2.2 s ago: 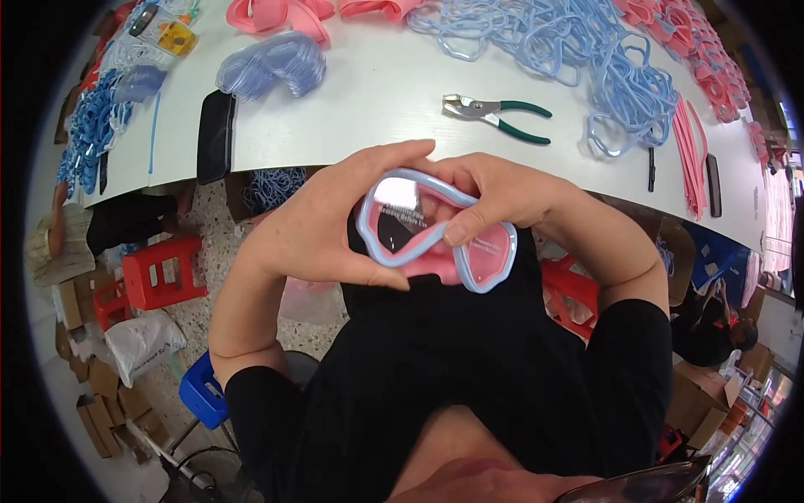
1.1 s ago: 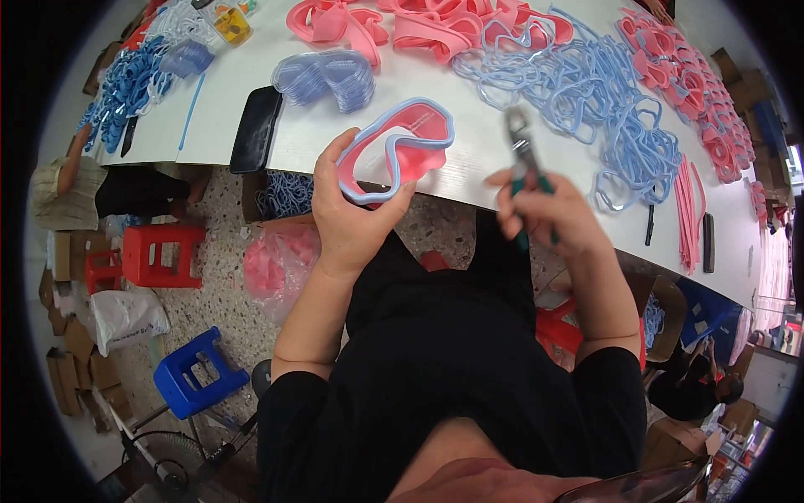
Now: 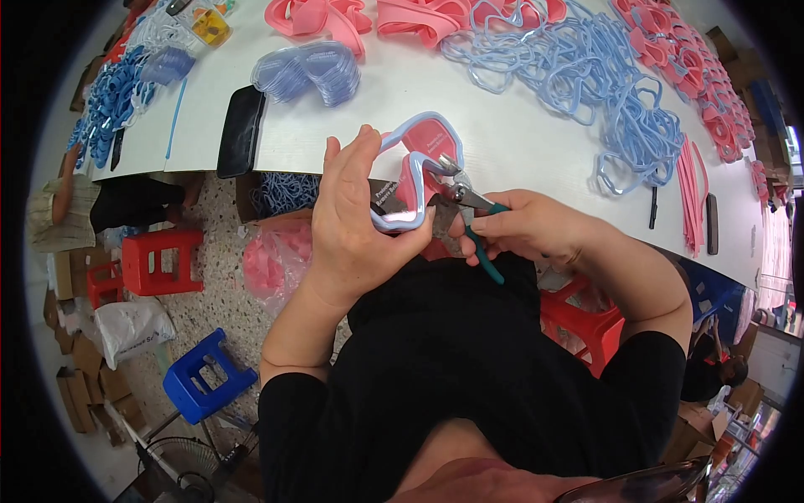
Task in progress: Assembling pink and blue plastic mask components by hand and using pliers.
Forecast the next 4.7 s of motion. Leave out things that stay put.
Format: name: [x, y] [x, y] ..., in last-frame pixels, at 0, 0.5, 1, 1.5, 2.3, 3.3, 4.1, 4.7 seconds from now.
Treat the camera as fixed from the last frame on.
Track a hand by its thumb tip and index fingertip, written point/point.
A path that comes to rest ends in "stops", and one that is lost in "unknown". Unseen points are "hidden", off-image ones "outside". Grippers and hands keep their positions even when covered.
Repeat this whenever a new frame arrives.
assembled pink and blue mask: [412, 174] [411, 172] [413, 173] [416, 176] [428, 183] [412, 169] [413, 167] [396, 115]
green-handled pliers: [467, 205] [464, 204] [462, 200] [460, 202] [447, 205] [469, 205] [470, 205] [517, 170]
left hand: [415, 203]/[375, 131] [414, 206]/[372, 135] [419, 206]/[378, 140] [422, 209]/[380, 146] [422, 216]/[401, 144] [415, 205]/[366, 130] [415, 209]/[370, 133] [379, 140]/[340, 105]
right hand: [475, 228]/[453, 229] [480, 233]/[454, 229] [473, 228]/[449, 221] [474, 232]/[449, 229] [481, 237]/[462, 222] [500, 245]/[478, 243] [500, 235]/[462, 222] [525, 201]/[504, 187]

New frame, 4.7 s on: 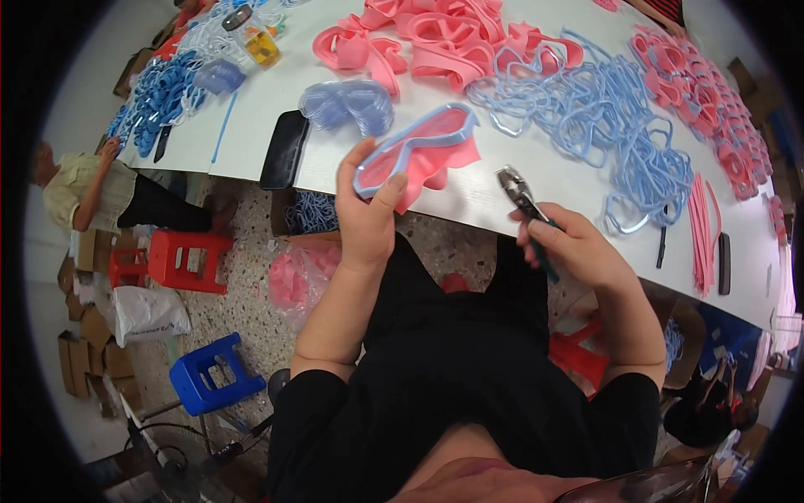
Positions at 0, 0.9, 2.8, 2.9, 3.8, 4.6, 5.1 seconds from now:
assembled pink and blue mask: [418, 153] [460, 177] [489, 195] [485, 192] [525, 209] [731, 167] [732, 164]
green-handled pliers: [528, 210] [521, 171] [531, 185] stops
left hand: [401, 174]/[371, 140] [447, 200]/[411, 147] [461, 218]/[432, 163] [458, 213]/[429, 162] [467, 187]/[470, 162] [476, 188]/[469, 168] [451, 83]/[449, 88]
right hand: [529, 237]/[512, 225] [512, 193]/[531, 173] [494, 236]/[482, 223] [490, 237]/[478, 225] [542, 234]/[562, 190] [719, 166]/[711, 167] [721, 156]/[715, 154]

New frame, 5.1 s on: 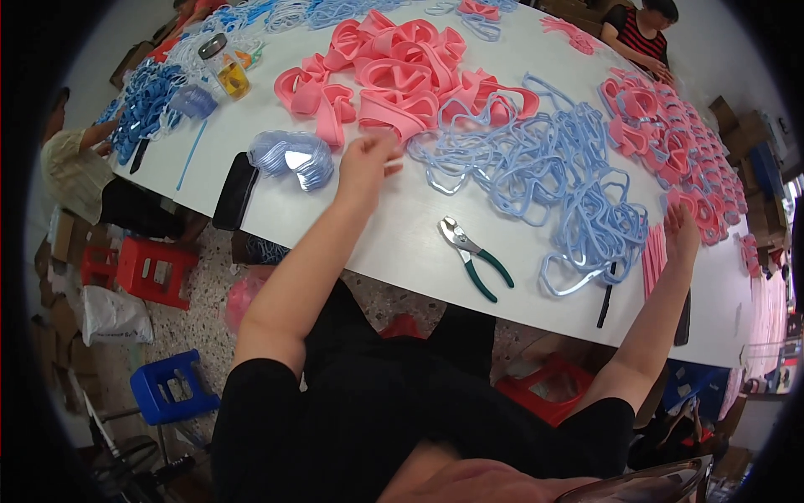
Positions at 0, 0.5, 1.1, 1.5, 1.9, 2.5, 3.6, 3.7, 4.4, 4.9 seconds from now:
pink silicone mask skirt: [397, 116] [376, 76] [373, 105] [314, 199] [281, 261] [422, 326] [387, 285] [384, 287] [371, 272] [359, 278]
pink silicone mask skirt: hidden hidden [409, 131] [406, 130] [369, 116] [378, 127] stops
left hand: [390, 136]/[390, 140] [387, 69]/[386, 65] [366, 95]/[379, 93] [290, 141]/[314, 163] [260, 179]/[279, 217] [388, 278]/[408, 309] [371, 281]/[391, 261] [368, 282]/[389, 263] [381, 264]/[395, 243] [369, 286]/[386, 256]
right hand: [684, 202]/[678, 200] [609, 261]/[604, 253] [437, 199]/[447, 169] [428, 143]/[421, 142] [394, 138]/[409, 122] [445, 271]/[431, 267] [539, 158]/[534, 146] [538, 160]/[528, 146] [420, 263]/[416, 245] [417, 263]/[419, 243]

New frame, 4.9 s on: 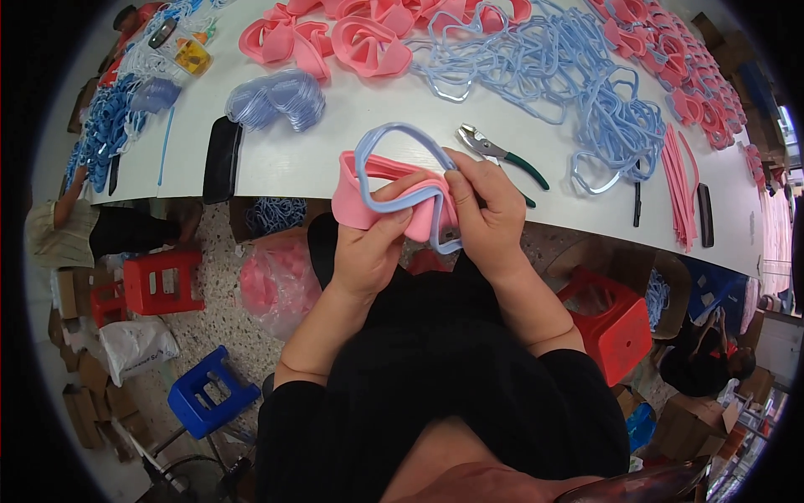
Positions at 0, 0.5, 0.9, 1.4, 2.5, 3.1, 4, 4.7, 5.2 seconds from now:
pink silicone mask skirt: [389, 199] [390, 221] [374, 214] [408, 238] [432, 249] [430, 237] [431, 239] [405, 224] [410, 228]
light blue mask frame: [408, 186] [413, 196] [400, 205] [418, 230] [438, 243] [434, 234] [432, 231] [407, 217] [411, 219]
left hand: [402, 207]/[414, 170] [421, 242]/[426, 188] [351, 212]/[392, 216] [360, 195]/[397, 226] [421, 201]/[418, 168] [401, 188]/[407, 161] [422, 210]/[426, 190] [391, 198]/[391, 181] [392, 201]/[391, 184]
right hand: [450, 173]/[449, 149] [449, 180]/[445, 154] [423, 204]/[422, 186] [417, 192]/[410, 163] [426, 206]/[424, 175] [437, 218]/[431, 171] [473, 204]/[438, 183] [469, 210]/[450, 178] [483, 213]/[458, 179]

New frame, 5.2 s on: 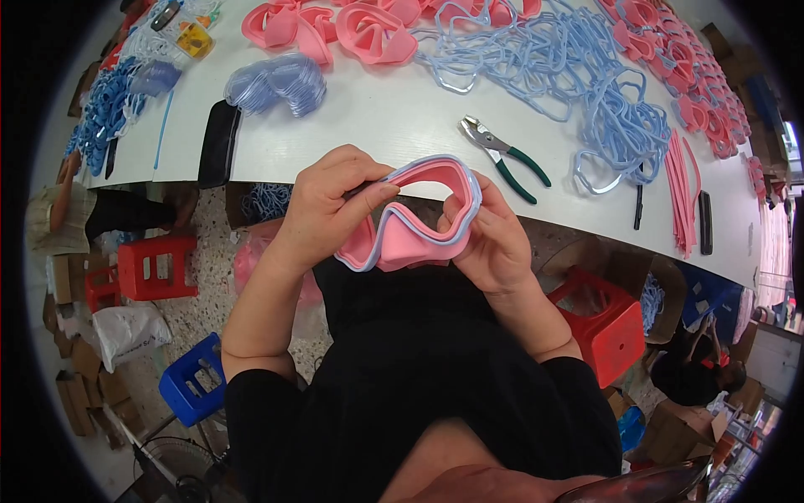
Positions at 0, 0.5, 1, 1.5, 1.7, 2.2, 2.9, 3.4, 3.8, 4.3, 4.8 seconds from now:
pink silicone mask skirt: [407, 219] [400, 217] [392, 209] [383, 228] [364, 235] [307, 242] [314, 243] [327, 240] [316, 231] [349, 222] [354, 221]
light blue mask frame: [408, 210] [399, 211] [391, 203] [382, 223] [363, 229] [305, 235] [311, 234] [324, 231] [313, 223] [346, 214] [352, 213]
clear mask lens: hidden hidden hidden hidden hidden [263, 88] [271, 81] [270, 85] [252, 136] [342, 214] [344, 216]
left hand: [390, 190]/[389, 173] [387, 195]/[382, 176] [389, 254]/[350, 159] [383, 265]/[349, 181] [362, 274]/[323, 187] [302, 278]/[268, 204] [309, 275]/[274, 206] [320, 273]/[283, 201] [317, 265]/[267, 197] [352, 255]/[301, 184] [361, 256]/[310, 184]
right hand: [484, 206]/[459, 170] [449, 179]/[451, 169] [450, 180]/[452, 167] [410, 199]/[411, 162] [377, 202]/[372, 188] [304, 102]/[309, 69] [293, 86]/[309, 48] [291, 80]/[309, 49] [316, 138]/[321, 98] [403, 238]/[400, 194] unknown

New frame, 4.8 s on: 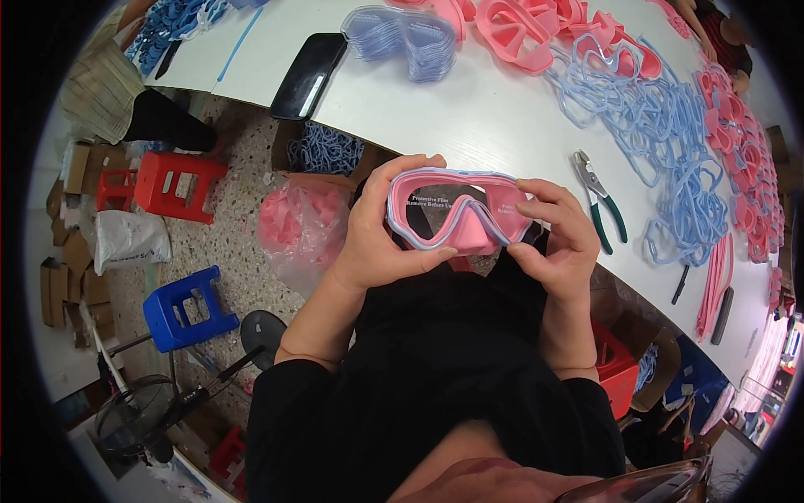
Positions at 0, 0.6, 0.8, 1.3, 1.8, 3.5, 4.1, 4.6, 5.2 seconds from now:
pink silicone mask skirt: [460, 214] [455, 218] [452, 220] [453, 224] [457, 225] [495, 246] [492, 238] [500, 225] [485, 260]
light blue mask frame: [460, 205] [455, 209] [452, 212] [454, 217] [458, 217] [497, 242] [494, 235] [501, 229] [489, 256]
clear mask lens: [452, 204] [454, 208] [452, 210] [453, 215] [458, 215] [498, 239] [493, 231] [501, 223] [492, 254]
left hand: [452, 251]/[424, 157] [448, 251]/[423, 169] [442, 253]/[423, 188] [444, 262]/[422, 198] [449, 260]/[433, 207] [484, 277]/[500, 203] [449, 246]/[497, 219] [484, 213]/[471, 164] [455, 256]/[458, 185]

